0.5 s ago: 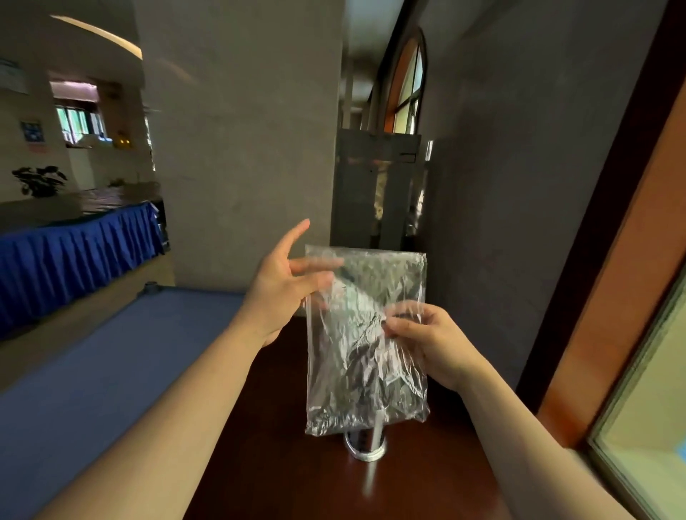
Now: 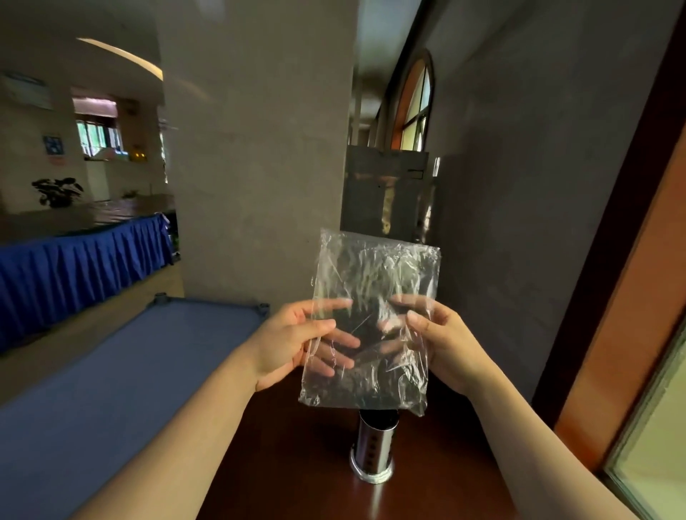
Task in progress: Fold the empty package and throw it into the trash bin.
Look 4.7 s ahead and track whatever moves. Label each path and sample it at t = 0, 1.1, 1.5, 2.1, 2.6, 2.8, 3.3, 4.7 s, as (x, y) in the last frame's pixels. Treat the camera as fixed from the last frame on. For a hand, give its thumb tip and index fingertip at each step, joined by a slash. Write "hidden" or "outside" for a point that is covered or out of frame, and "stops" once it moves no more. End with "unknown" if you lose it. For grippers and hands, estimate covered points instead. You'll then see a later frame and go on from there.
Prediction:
clear plastic package: (370, 322) (313, 347) (262, 333) (156, 380) outside outside outside outside
left hand: (334, 324)/(351, 303) (262, 332)/(283, 336) (197, 304)/(207, 289) (81, 411)/(4, 363) outside outside outside outside
right hand: (401, 316)/(388, 302) (346, 329)/(334, 315) (290, 344)/(308, 281) (206, 367)/(222, 320) (62, 508)/(69, 443) outside outside outside

